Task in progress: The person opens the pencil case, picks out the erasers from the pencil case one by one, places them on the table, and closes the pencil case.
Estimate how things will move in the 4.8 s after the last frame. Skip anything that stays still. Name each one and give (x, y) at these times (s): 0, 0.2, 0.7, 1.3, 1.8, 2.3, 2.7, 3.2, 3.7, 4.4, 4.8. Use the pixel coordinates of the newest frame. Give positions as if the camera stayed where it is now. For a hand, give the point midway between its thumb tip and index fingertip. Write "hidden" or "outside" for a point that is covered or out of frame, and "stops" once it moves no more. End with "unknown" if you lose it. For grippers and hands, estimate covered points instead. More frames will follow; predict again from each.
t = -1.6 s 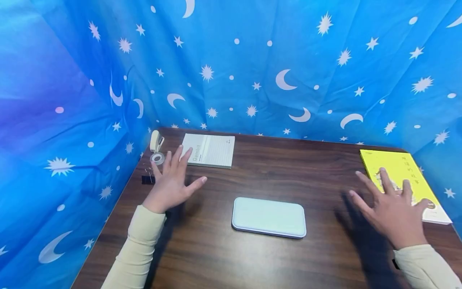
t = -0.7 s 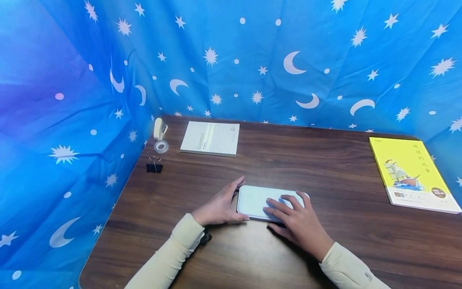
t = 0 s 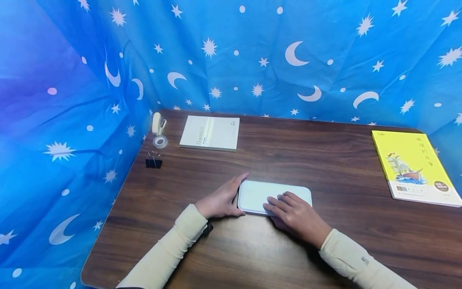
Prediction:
white pencil case: (274, 200) (275, 199) (275, 199) (277, 199) (275, 195) (276, 188) stops
right hand: (272, 208) (271, 210) (276, 211) (313, 210) (320, 173) (313, 156) (310, 161) (310, 159) (319, 172) (309, 199) (309, 198)

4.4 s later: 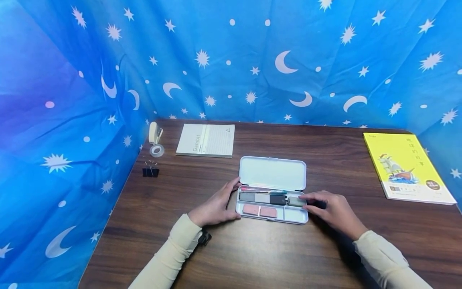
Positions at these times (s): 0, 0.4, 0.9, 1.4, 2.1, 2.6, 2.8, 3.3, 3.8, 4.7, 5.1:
gray-green eraser: (296, 201) (295, 202) (301, 195) (328, 190) (331, 184) stops
black eraser: (277, 199) (277, 199) (277, 199) (277, 199) (277, 199) (277, 199) (277, 198) (281, 198) (328, 193) (334, 191) (336, 192)
right hand: (305, 202) (304, 200) (309, 196) (336, 190) (327, 184) (287, 199) (286, 200) (294, 198) (340, 196) (333, 191) (283, 198)

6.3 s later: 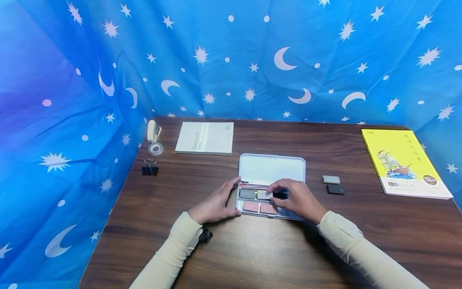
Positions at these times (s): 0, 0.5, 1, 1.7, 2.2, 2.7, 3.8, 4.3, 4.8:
light gray eraser: (265, 194) (303, 191) (337, 200) stops
dark gray eraser: (247, 193) (247, 193) (247, 193) (247, 193) (247, 193) (246, 193) (252, 189) (331, 205) (345, 212)
right hand: (272, 196) (315, 194) (349, 204) (345, 195) (276, 194) (253, 193) (262, 193) (340, 208) (355, 214)

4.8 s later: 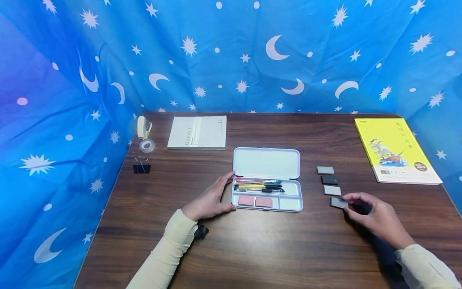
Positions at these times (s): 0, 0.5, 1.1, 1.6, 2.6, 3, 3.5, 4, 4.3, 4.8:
pink eraser: (246, 200) (246, 200) (246, 201) (246, 200) (322, 208) (340, 215) stops
right hand: (348, 205) (337, 196) (254, 199) (254, 200) (333, 211) (352, 219) (347, 215) (281, 205) (272, 202) (271, 203)

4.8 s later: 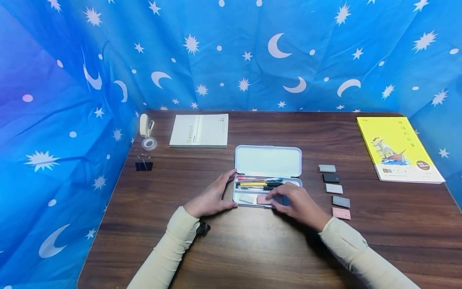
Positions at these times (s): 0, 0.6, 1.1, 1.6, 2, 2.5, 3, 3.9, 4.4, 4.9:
pink eraser: (265, 199) (266, 199) (325, 175) (352, 172) stops
white eraser: (246, 198) (246, 198) (246, 198) (246, 198) (246, 198) (246, 198) (246, 198) (245, 198) (247, 197) (296, 177)
right hand: (273, 201) (279, 202) (339, 184) (365, 180) (358, 178) (317, 178) (261, 201) (256, 200) (254, 196) (305, 179)

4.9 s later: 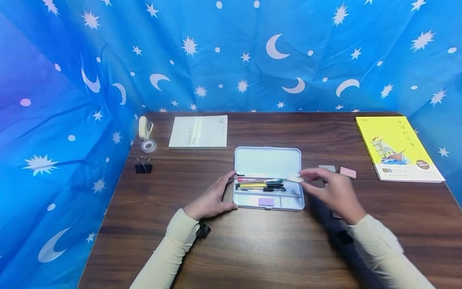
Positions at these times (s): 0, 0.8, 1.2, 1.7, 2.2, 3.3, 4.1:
white eraser: (295, 178) (357, 189) stops
purple eraser: (266, 201) (266, 201) (266, 201) (265, 200) (265, 201) (277, 194) (363, 200)
right hand: (305, 180) (366, 189) (318, 191) (276, 201) (275, 201) (292, 200) (378, 210)

